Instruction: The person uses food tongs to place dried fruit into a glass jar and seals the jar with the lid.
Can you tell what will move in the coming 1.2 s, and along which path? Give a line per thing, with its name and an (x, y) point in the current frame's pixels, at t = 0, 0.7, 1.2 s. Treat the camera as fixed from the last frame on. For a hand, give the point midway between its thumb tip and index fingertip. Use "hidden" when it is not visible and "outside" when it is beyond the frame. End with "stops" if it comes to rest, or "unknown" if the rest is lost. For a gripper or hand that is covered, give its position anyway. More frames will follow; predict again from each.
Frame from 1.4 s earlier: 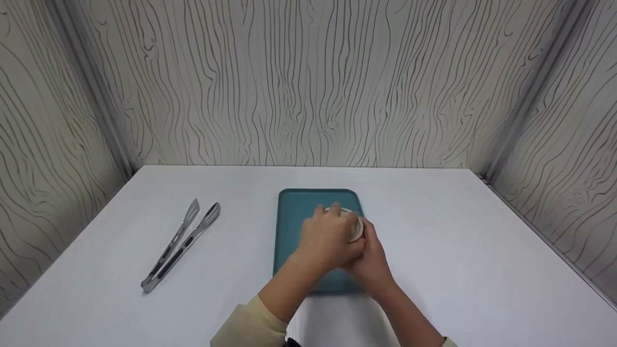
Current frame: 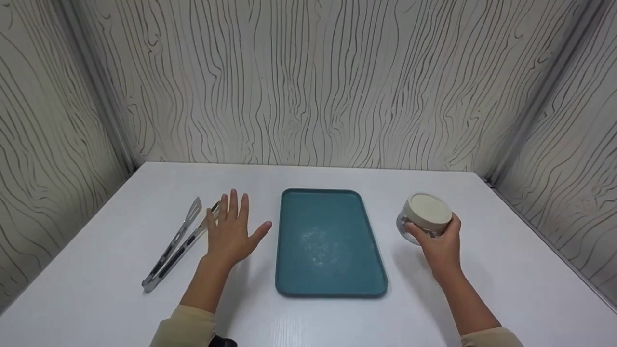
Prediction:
glass jar with cream lid: (424, 218) (422, 234) (419, 234)
right hand: (434, 225) (431, 236) (428, 237)

